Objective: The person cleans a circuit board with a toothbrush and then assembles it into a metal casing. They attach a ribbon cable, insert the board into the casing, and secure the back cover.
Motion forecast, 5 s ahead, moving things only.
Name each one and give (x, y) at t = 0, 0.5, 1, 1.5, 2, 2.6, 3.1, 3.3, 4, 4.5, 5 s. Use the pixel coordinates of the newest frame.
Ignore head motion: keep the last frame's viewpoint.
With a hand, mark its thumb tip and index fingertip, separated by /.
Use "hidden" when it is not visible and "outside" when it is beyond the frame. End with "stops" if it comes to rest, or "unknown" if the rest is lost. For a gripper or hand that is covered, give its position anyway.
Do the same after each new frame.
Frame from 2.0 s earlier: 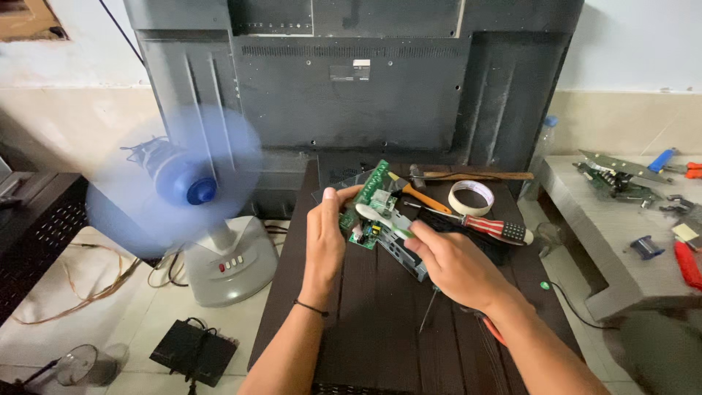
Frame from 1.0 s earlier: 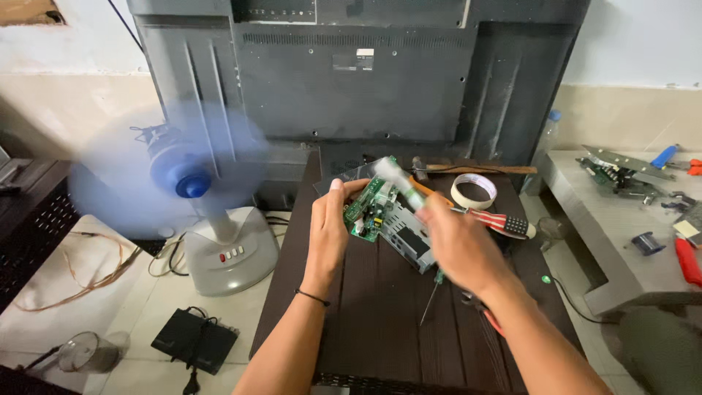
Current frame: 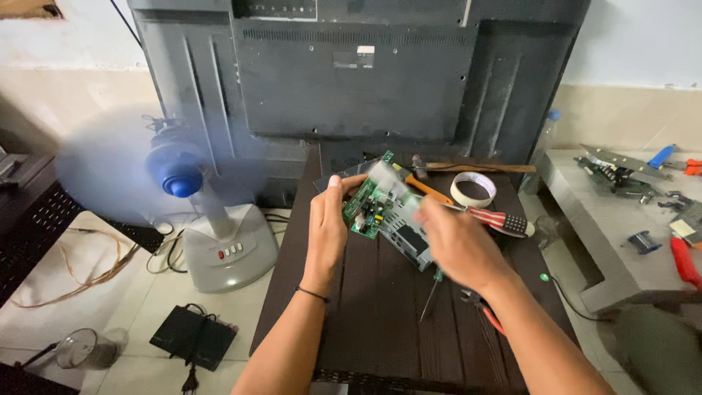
green and white toothbrush: (415, 205) (414, 215) (441, 189) (464, 179) (486, 176) (420, 205) (424, 209) (415, 217) (412, 218) (420, 206) (459, 178)
narrow circuit board with ribbon cable: (366, 188) (371, 186) (375, 178) (406, 216) (414, 203) (386, 167) (387, 170) (387, 167) (386, 168) (387, 170) (394, 172)
left hand: (332, 178)/(367, 174) (337, 176)/(374, 177) (358, 189)/(378, 177) (411, 226)/(416, 203) (409, 215)/(407, 207) (364, 186)/(367, 177) (364, 187)/(367, 177) (363, 187)/(367, 178) (363, 187)/(366, 177) (365, 187)/(368, 177) (375, 195)/(372, 175)
right hand: (424, 221)/(415, 225) (421, 233)/(417, 232) (436, 202)/(431, 208) (431, 198)/(433, 195) (445, 189)/(441, 187) (429, 219)/(420, 227) (426, 213)/(428, 226) (423, 219)/(416, 235) (419, 224)/(411, 233) (434, 218)/(423, 226) (465, 185)/(443, 197)

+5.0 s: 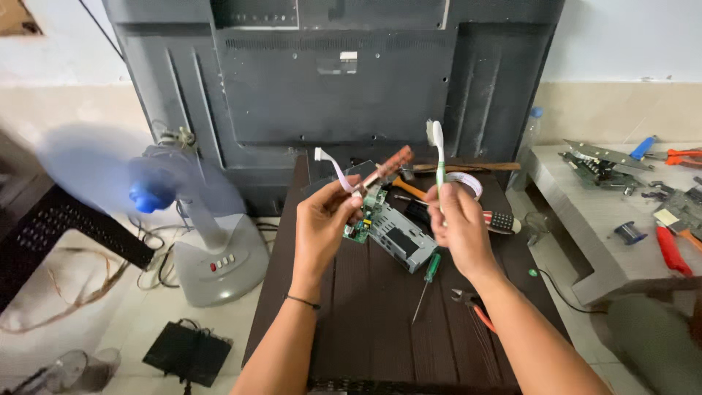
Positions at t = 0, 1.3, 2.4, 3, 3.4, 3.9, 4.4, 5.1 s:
green and white toothbrush: (441, 179) (432, 183) (417, 196) (437, 184) (429, 184) (391, 290) (391, 307) (391, 307)
narrow circuit board with ribbon cable: (377, 176) (373, 183) (363, 177) (364, 182) (351, 175) (326, 164) (389, 190) (427, 182)
left hand: (360, 199)/(356, 180) (350, 207)/(359, 188) (349, 198)/(356, 186) (351, 201)/(356, 189) (337, 194)/(342, 181) (317, 181)/(323, 173) (379, 208)/(384, 195) (368, 231)/(352, 197)
right hand: (448, 185)/(428, 198) (436, 197)/(419, 195) (421, 203)/(422, 215) (440, 194)/(436, 210) (435, 194)/(430, 195) (394, 298)/(389, 290) (405, 195)/(398, 191) (434, 170)/(419, 164)

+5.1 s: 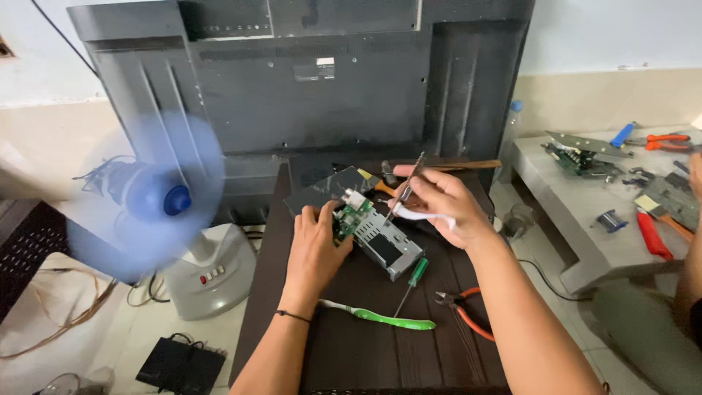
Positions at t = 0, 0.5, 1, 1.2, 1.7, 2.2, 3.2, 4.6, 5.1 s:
narrow circuit board with ribbon cable: (405, 190) (391, 206) (395, 204) (374, 226) (367, 246) (374, 243) (371, 251) (375, 253) (379, 256)
green main circuit board: (349, 215) (315, 207) (315, 215) (314, 215) (318, 214) (333, 216) (347, 222) stops
left hand: (352, 240)/(334, 206) (332, 213)/(331, 208) (353, 220)/(339, 217) (352, 218)/(338, 216) (355, 217)/(333, 214) (339, 206)/(347, 195) (353, 219)/(352, 227) (351, 223)/(350, 230) (356, 226)/(357, 218)
right hand: (411, 178)/(397, 173) (390, 199)/(387, 200) (391, 198)/(393, 199) (380, 205)/(381, 173) (365, 225)/(357, 211) (371, 212)/(369, 196) (366, 214)/(362, 206) (366, 218)/(365, 219) (368, 220)/(366, 224)

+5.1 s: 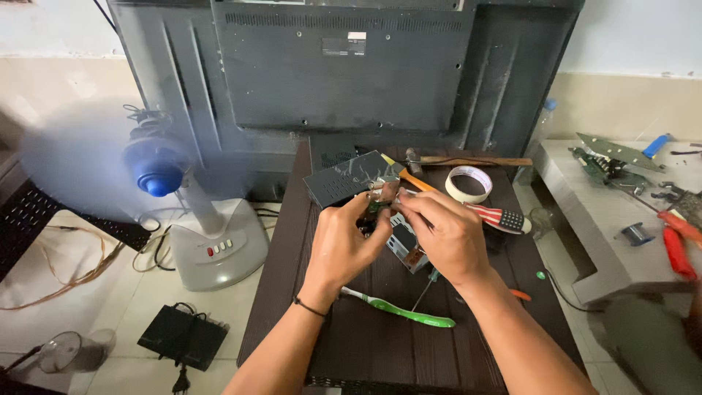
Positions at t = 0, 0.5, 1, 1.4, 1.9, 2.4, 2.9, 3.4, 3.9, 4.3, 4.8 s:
narrow circuit board with ribbon cable: (408, 244) (409, 234) (408, 228) (407, 230) (407, 226) (392, 213) (419, 171) (434, 161) (439, 171) (498, 154) (485, 157)
green main circuit board: (378, 204) (376, 198) (381, 200) (384, 202) (379, 198) (346, 185) (355, 186) (368, 184) (388, 190) (444, 154) (434, 162)
gray metal casing: (404, 238) (404, 238) (404, 238) (404, 238) (404, 238) (404, 238) (404, 238) (404, 238) (404, 238) (407, 229) (399, 213)
left hand: (388, 209)/(387, 201) (377, 193)/(387, 190) (393, 197)/(397, 192) (394, 204)/(396, 188) (387, 199)/(387, 181) (357, 181)/(363, 179) (361, 191)/(363, 157) (357, 181)/(344, 163) (380, 189)/(372, 169) (385, 215)/(370, 214) (369, 207)/(360, 200)
right hand: (400, 204)/(398, 208) (400, 202)/(400, 186) (403, 199)/(404, 199) (405, 199)/(405, 201) (408, 192)/(400, 176) (407, 200)/(397, 183) (426, 192)/(420, 176) (443, 176)/(427, 161) (405, 208)/(410, 199) (460, 163)/(459, 164) (448, 168)/(448, 168)

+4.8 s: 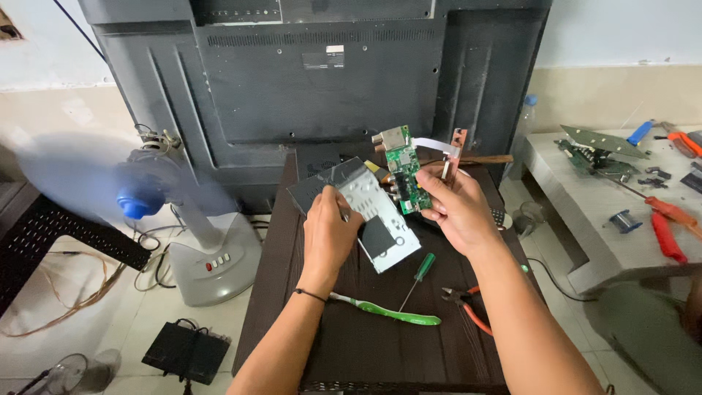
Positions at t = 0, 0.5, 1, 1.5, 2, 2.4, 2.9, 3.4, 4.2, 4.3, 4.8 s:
narrow circuit board with ribbon cable: (452, 162) (424, 172) (411, 181) (396, 203) (387, 207) (386, 205) (393, 207) (402, 192) (404, 187) (398, 191) (402, 193)
green main circuit board: (405, 170) (371, 189) (358, 202) (353, 206) (356, 197) (356, 194) (357, 200) (366, 198) (370, 216) (368, 220) (367, 229)
gray metal casing: (375, 221) (348, 219) (357, 215) (349, 209) (355, 205) (355, 202) (357, 199) (363, 198) (363, 217) (361, 223) (363, 230)
left hand: (350, 216)/(341, 210) (322, 198)/(324, 187) (317, 193)/(329, 196) (295, 189)/(316, 193) (306, 191)/(336, 187) (312, 190)/(339, 206) (339, 189)/(347, 188) (370, 207)/(352, 177) (360, 201)/(343, 167) (359, 202)/(350, 174) (354, 214)/(357, 185)
right hand: (418, 175)/(419, 174) (385, 197)/(391, 190) (376, 203)/(381, 196) (375, 217)/(388, 206) (370, 213)/(387, 205) (369, 214)/(384, 204) (367, 210)/(380, 202) (370, 197)/(383, 199) (367, 212)/(362, 207) (363, 218)/(358, 213) (369, 231)/(364, 223)

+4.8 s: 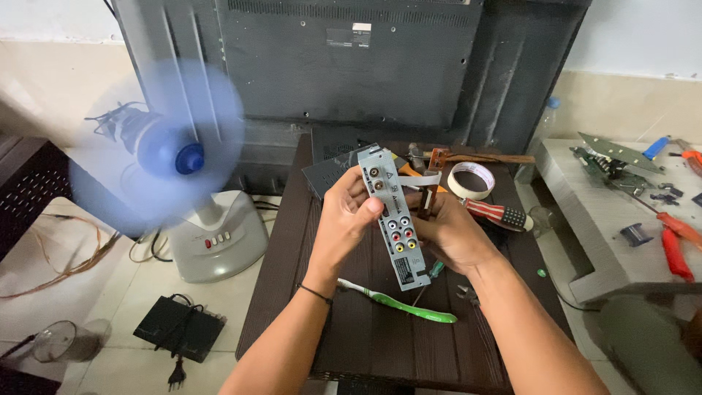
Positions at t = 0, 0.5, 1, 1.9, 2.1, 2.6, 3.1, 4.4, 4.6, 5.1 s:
narrow circuit board with ribbon cable: (432, 182) (435, 184) (436, 183) (426, 174) (416, 172) (418, 177) (389, 208) (431, 210) (435, 208) (435, 200)
green main circuit board: (393, 216) (396, 219) (398, 217) (371, 192) (365, 190) (365, 191) (362, 199) (373, 209) stops
gray metal casing: (394, 216) (394, 214) (394, 212) (379, 193) (373, 190) (372, 190) (370, 201) (379, 218) (383, 216) (390, 213)
left hand: (386, 198)/(386, 169) (393, 209)/(385, 156) (394, 221)/(378, 153) (369, 178)/(335, 143) (360, 177)/(325, 142) (358, 176)/(319, 145) (357, 183)/(338, 148) (363, 189)/(353, 155) (364, 190)/(363, 141) (361, 176)/(363, 136)
right hand: (394, 219)/(387, 210) (388, 215)/(385, 209) (393, 214)/(393, 209) (437, 179)/(421, 165) (426, 181)/(408, 176) (420, 183)/(418, 167) (393, 232)/(393, 202) (391, 209)/(386, 175) (396, 207)/(388, 176) (398, 203)/(392, 177)

